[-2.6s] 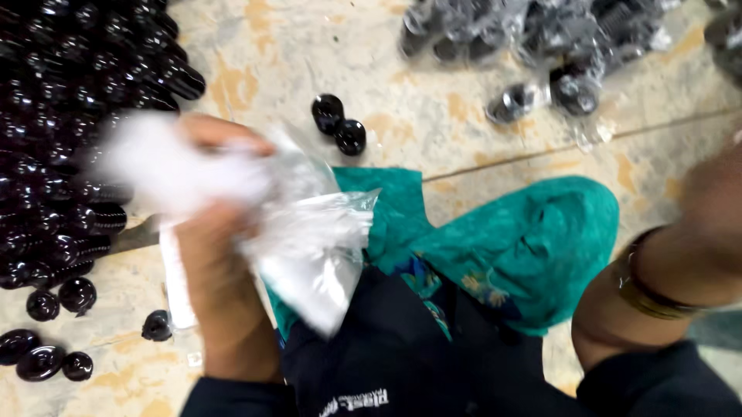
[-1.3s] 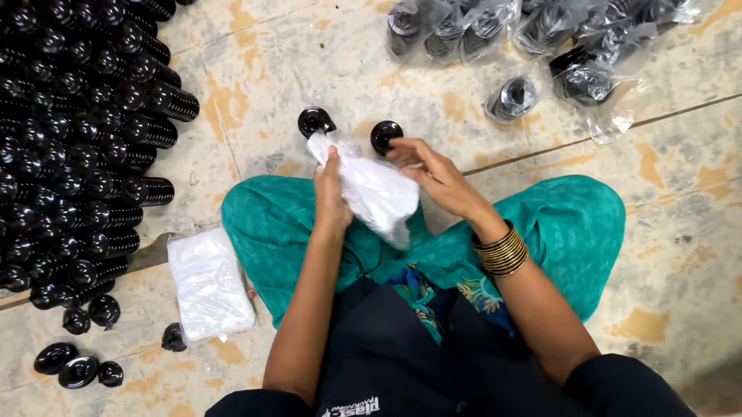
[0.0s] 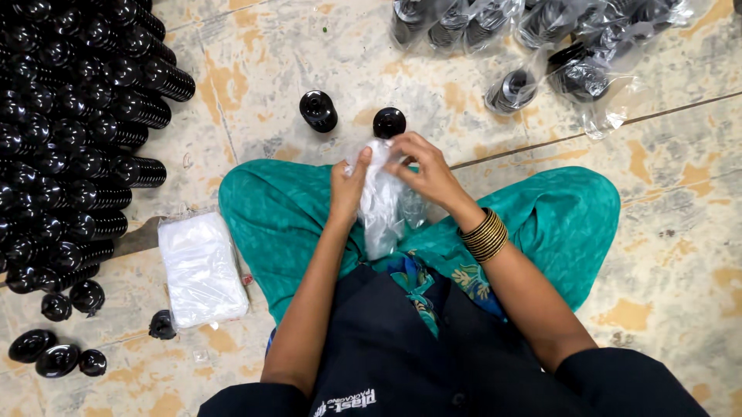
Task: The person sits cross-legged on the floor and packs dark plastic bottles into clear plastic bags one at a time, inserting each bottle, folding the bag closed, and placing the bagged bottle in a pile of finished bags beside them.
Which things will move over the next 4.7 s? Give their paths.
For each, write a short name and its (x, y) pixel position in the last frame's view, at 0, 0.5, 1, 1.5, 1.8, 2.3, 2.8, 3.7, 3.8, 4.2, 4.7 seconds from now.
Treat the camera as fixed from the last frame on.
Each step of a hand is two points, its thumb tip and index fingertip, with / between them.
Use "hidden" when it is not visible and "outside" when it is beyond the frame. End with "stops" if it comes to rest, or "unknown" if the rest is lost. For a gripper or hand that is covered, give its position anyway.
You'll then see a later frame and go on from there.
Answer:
bunch of clear plastic bags: (378, 199) (376, 207) (365, 218) (372, 218) (367, 218) (375, 214) (379, 213) (378, 214) (379, 215) (387, 214) (389, 212)
single clear plastic bag: hidden (420, 199) (412, 191) (410, 186) (415, 189) (401, 196) (408, 192) (398, 196) (397, 199) (405, 198) (402, 194)
left hand: (367, 152)/(372, 163) (365, 173)/(362, 154) (360, 154)/(364, 169) (379, 160)/(375, 167) (370, 157)/(362, 172) (376, 153)/(370, 158) (385, 158)/(380, 155) (373, 166)/(370, 171) stops
right hand: (392, 166)/(396, 152) (396, 156)/(400, 171) (394, 154)/(392, 157) (403, 146)/(399, 143) (395, 149)/(390, 153) (384, 167)/(387, 155) (393, 156)/(396, 135) (390, 165)/(387, 157) stops

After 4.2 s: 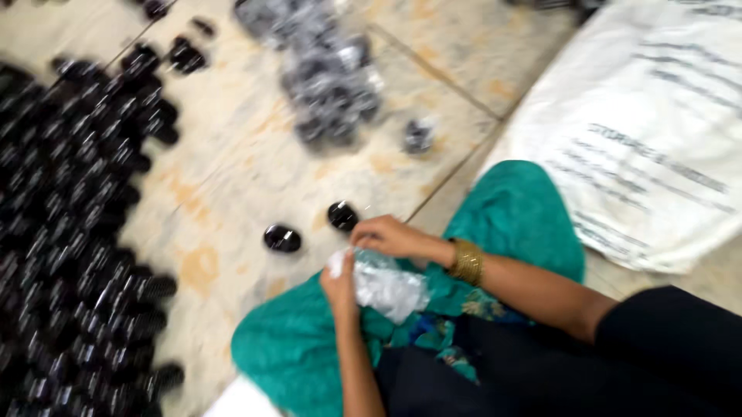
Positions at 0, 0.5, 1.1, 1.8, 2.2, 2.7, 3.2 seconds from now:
single clear plastic bag: (388, 264) (384, 262) (388, 268) (385, 267) (387, 257) (387, 260) (377, 245)

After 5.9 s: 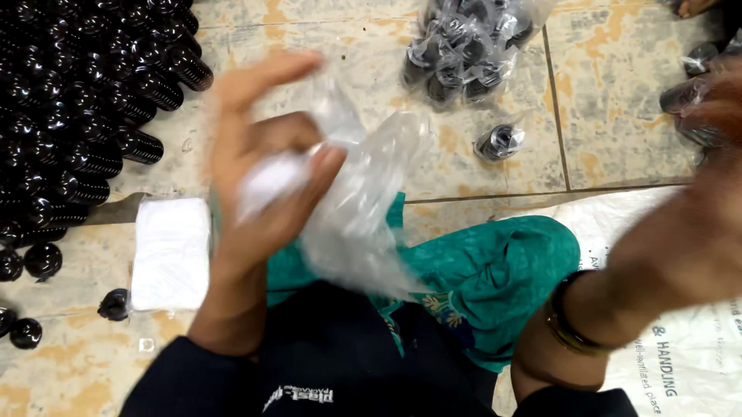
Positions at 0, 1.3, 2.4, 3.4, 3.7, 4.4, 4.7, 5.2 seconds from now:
bunch of clear plastic bags: (342, 214) (367, 217) (366, 220) (357, 240) (366, 225) (381, 211) (381, 204) (382, 212)
single clear plastic bag: (388, 156) (380, 186) (376, 193) (396, 212) (386, 193) (391, 178) (391, 176) (406, 176)
left hand: (351, 158)/(332, 100) (362, 161)/(361, 174) (364, 169)/(363, 176) (376, 193)/(381, 189) (368, 179)/(371, 175) (375, 160)/(374, 154) (380, 147)/(370, 149) (375, 154)/(378, 158)
right hand: outside/(725, 142) (381, 169)/(380, 168) (380, 174)/(377, 176) (415, 169)/(408, 165) (394, 175)/(388, 170) (415, 153)/(404, 129) (408, 152)/(393, 136) (398, 164)/(392, 149)

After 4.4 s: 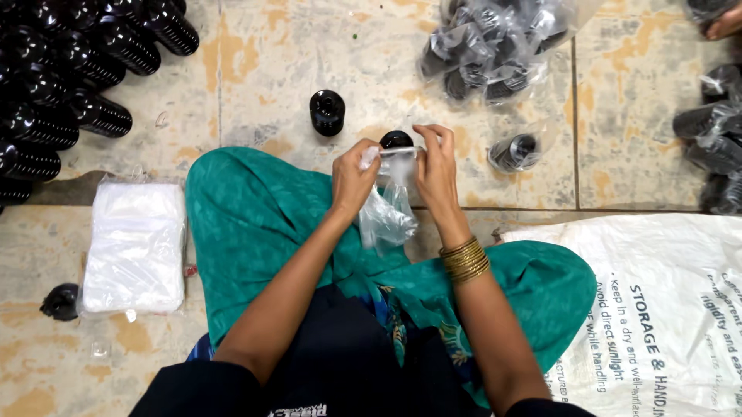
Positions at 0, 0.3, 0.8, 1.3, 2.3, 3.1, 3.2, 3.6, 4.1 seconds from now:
bunch of clear plastic bags: (380, 212) (380, 204) (379, 212) (374, 211) (374, 155) (393, 186) (387, 181) (388, 179) (375, 192)
black ribbed plastic bottle: (397, 144) (396, 149) (390, 158) (390, 163) (482, 104) stops
single clear plastic bag: (398, 180) (398, 177) (412, 178) (397, 172) (490, 102) stops
left hand: (379, 155)/(378, 149) (385, 141)/(374, 142) (377, 148)/(380, 153) (366, 156)/(361, 149) (332, 135)/(338, 106) (368, 161)/(376, 131) (365, 162)/(377, 125) (372, 145)/(372, 136) (378, 150)/(376, 139)
right hand: (424, 152)/(416, 125) (416, 150)/(402, 131) (401, 161)/(397, 144) (401, 157)/(403, 141) (336, 121)/(340, 69) (385, 168)/(398, 139) (381, 164)/(396, 152) (394, 151)/(397, 154) (405, 140)/(412, 157)

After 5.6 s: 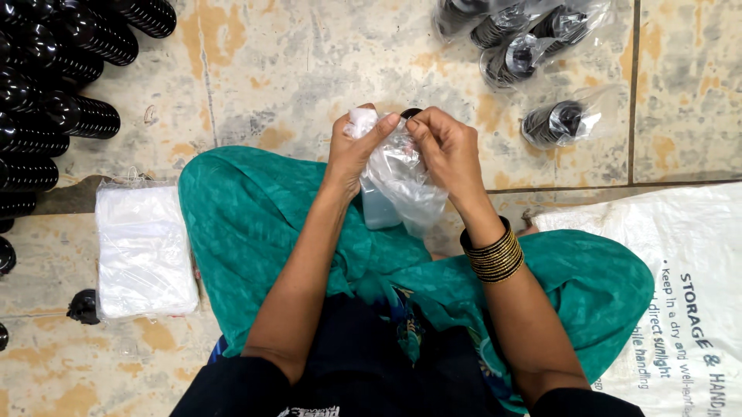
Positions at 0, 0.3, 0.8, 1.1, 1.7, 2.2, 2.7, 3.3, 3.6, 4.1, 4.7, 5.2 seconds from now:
bunch of clear plastic bags: (383, 176) (377, 174) (372, 192) (353, 206) (375, 194) (381, 191) (381, 190) (365, 196) (369, 196) (372, 191) (381, 189) (379, 182)
black ribbed plastic bottle: (410, 116) (410, 116) (410, 116) (410, 116) (410, 116) (410, 116) (391, 134) (387, 144) (389, 146) (390, 128) (387, 119) (386, 115)
single clear plastic bag: (412, 180) (410, 182) (412, 187) (428, 180) (408, 161) (406, 170) (401, 175) (400, 182) (398, 174) (402, 154) (396, 132) (396, 123)
left hand: (394, 117)/(379, 126) (389, 115)/(383, 119) (375, 125)/(378, 121) (377, 161)/(382, 162) (382, 124)/(374, 126) (383, 116)/(370, 133) (382, 110)/(371, 114) (370, 128)/(370, 126) (369, 127)/(363, 122) (368, 133)/(363, 117) (369, 125)/(360, 116) (362, 114)/(355, 103)
right hand: (410, 122)/(409, 133) (403, 128)/(407, 127) (413, 115)/(409, 118) (420, 133)/(416, 122) (424, 126)/(419, 103) (416, 126)/(410, 106) (411, 126)/(403, 113) (415, 140)/(402, 120) (410, 138)/(400, 122) (397, 135)/(404, 114) (407, 129)/(410, 109) (405, 118)/(410, 104)

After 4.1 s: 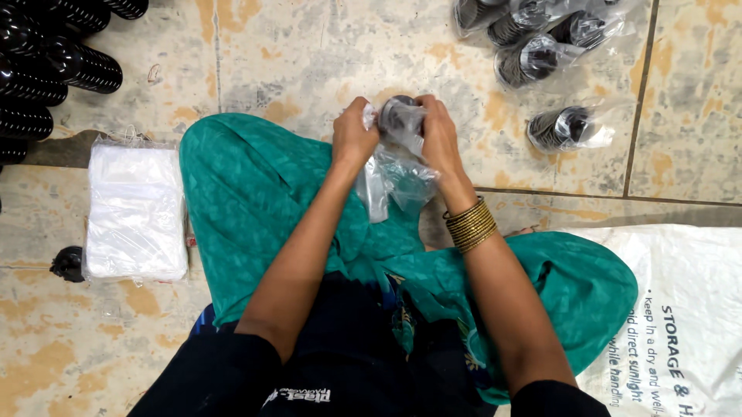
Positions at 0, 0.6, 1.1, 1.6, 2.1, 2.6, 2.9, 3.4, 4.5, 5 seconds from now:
bunch of clear plastic bags: (373, 180) (383, 178) (382, 170) (381, 169) (388, 179) (393, 142) (374, 87) (397, 57) (412, 163) (398, 162)
black ribbed plastic bottle: (399, 117) (397, 107) (396, 102) (398, 106) (394, 113) (523, 43) (505, 66) stops
black ribbed plastic bottle: hidden hidden hidden hidden hidden outside outside hidden (430, 107) (430, 107)
single clear plastic bag: (408, 145) (404, 122) (406, 113) (408, 120) (395, 124) (530, 37) (519, 60) stops
left hand: (376, 120)/(373, 104) (378, 112)/(369, 102) (372, 100)/(366, 88) (371, 101)/(370, 92) (378, 117)/(379, 96) (367, 53)/(374, 53) (355, 82)/(342, 63) (350, 76)/(346, 59) (409, 104)/(407, 98) (405, 104)/(405, 104)
right hand: (405, 125)/(414, 104) (416, 120)/(421, 100) (415, 109)/(421, 95) (411, 113)/(422, 97) (394, 139)/(377, 91) (503, 56)/outside outside unknown

